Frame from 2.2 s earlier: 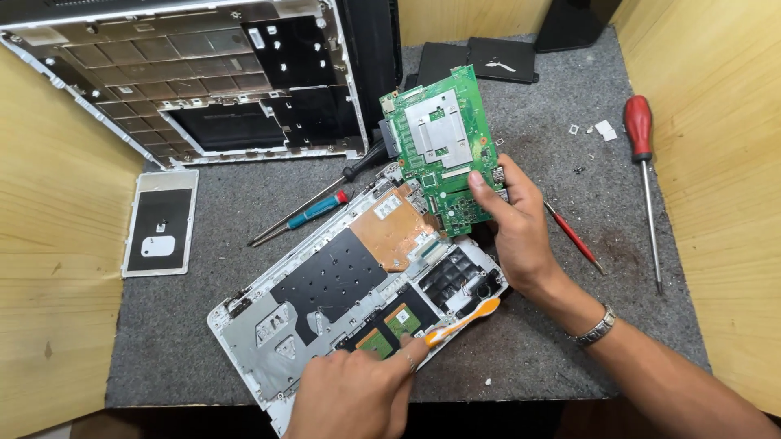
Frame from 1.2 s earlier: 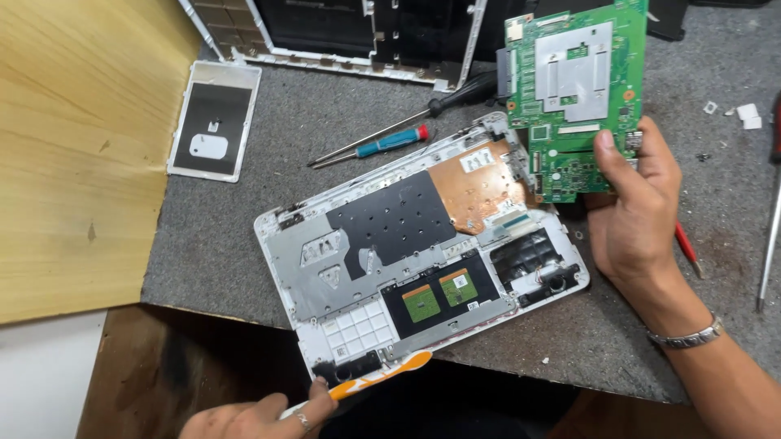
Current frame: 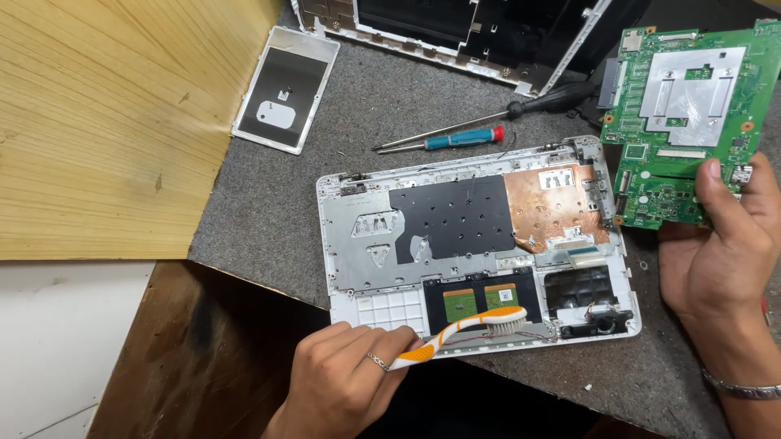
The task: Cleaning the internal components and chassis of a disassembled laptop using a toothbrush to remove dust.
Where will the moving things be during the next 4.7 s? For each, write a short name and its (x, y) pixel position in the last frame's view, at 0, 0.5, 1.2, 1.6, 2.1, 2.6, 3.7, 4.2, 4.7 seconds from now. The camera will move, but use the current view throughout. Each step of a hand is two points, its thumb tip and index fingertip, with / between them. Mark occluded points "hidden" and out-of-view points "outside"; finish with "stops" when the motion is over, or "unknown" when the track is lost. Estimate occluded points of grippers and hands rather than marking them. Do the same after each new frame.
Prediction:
orange and white toothbrush: (433, 346) (434, 334) (466, 354) (523, 356) (555, 338) (479, 341) (322, 353) (367, 352) (334, 331)
left hand: (410, 347)/(406, 340) (406, 344)/(405, 333) (441, 365)/(438, 333) (471, 346)/(487, 326) (505, 343)/(530, 316) (433, 339)/(446, 328) (296, 380)/(304, 366) (309, 380)/(335, 366) (288, 343)/(315, 338)
right hand: (707, 165)/(713, 146) (706, 162)/(712, 145) (705, 163)/(708, 132) (705, 162)/(703, 149) (710, 160)/(704, 142) (703, 159)/(703, 141) (712, 166)/(703, 127) unknown

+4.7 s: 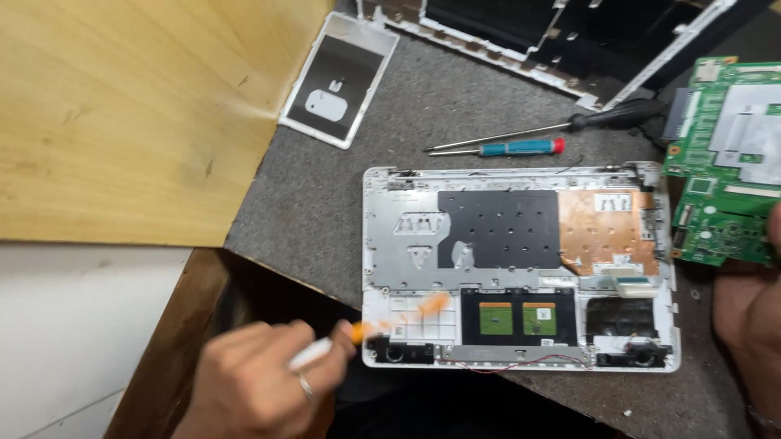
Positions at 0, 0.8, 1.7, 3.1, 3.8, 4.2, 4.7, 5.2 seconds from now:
orange and white toothbrush: (366, 330) (560, 36) (545, 55) (552, 98) (557, 95) (559, 102) (555, 94) (558, 104)
green laptop motherboard: (732, 159) (629, 193) (607, 200) (623, 228) (615, 227) stops
left hand: (321, 338)/(346, 335) (610, 142)/(561, 124) (578, 141)/(538, 139) (585, 175)/(571, 154) (586, 170)/(555, 167) (581, 173)/(537, 178) (581, 168)/(539, 171) (575, 172)/(538, 175)
right hand: outside (680, 236)/(636, 229) (641, 300)/(654, 288) (643, 274)/(639, 272) (634, 285)/(638, 243) (641, 288)/(668, 228) (648, 280)/(705, 242) (654, 274)/(685, 250)

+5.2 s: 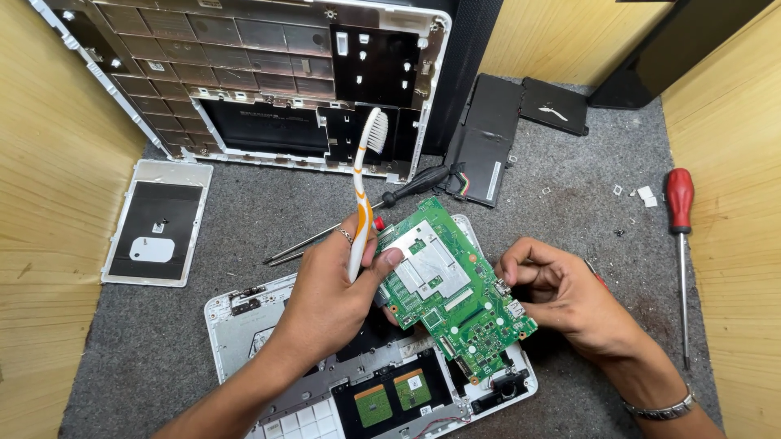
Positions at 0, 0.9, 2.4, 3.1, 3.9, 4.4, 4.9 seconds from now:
orange and white toothbrush: (362, 200) (367, 204) (363, 206) (294, 176) (319, 183) (346, 198) (358, 200)
green laptop motherboard: (449, 283) (442, 279) (440, 276) (427, 248) (442, 267) (447, 276) (447, 282)
left hand: (398, 251)/(369, 263) (398, 253)/(368, 271) (396, 253)/(363, 275) (358, 222)/(324, 247) (376, 235)/(341, 257) (392, 248)/(353, 273) (395, 251)/(358, 272)
right hand: (505, 311)/(513, 286) (487, 324)/(492, 260) (483, 319)/(487, 282) (502, 300)/(497, 300) (498, 318)/(477, 296) (473, 324)/(470, 308) (477, 326)/(467, 299)

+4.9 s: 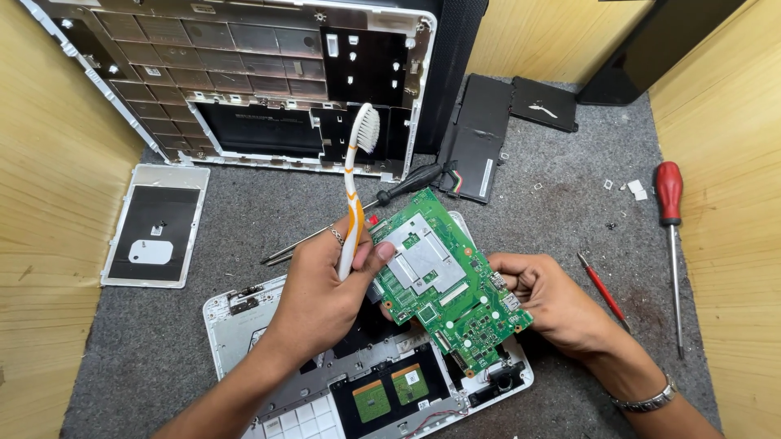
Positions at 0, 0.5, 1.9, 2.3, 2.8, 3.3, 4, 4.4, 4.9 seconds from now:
orange and white toothbrush: (353, 196) (352, 198) (363, 206) (363, 206) (365, 207) (362, 205) (362, 207) (364, 207) (380, 215)
left hand: (390, 246)/(354, 267) (391, 248)/(354, 270) (396, 256)/(360, 277) (395, 255)/(365, 275) (396, 254)/(368, 274) (390, 256)/(358, 276) (392, 252)/(358, 276) (388, 258)/(359, 276) (395, 262)/(367, 281)
right hand: (473, 318)/(462, 293) (476, 327)/(466, 295) (484, 325)/(461, 235) (478, 319)/(461, 240) (481, 323)/(464, 245) (477, 317)/(495, 249) (468, 319)/(466, 309) stops

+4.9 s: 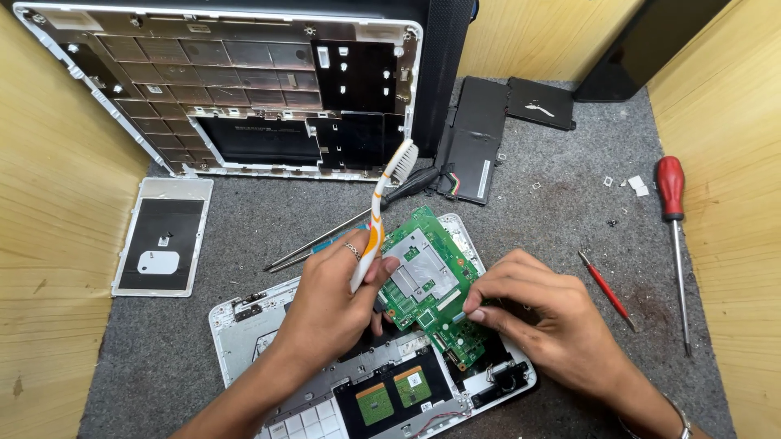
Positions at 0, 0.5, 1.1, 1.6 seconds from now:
orange and white toothbrush: (376, 219) (379, 221) (399, 228) (404, 229)
green laptop motherboard: (432, 285) (441, 284) (458, 298) (459, 295)
left hand: (393, 266)/(365, 285) (398, 258)/(400, 238) (404, 264)/(425, 244) (415, 264)/(431, 237)
right hand: (468, 315)/(467, 310) (474, 305)/(468, 297) (478, 332)/(469, 315) (475, 340)/(467, 320)

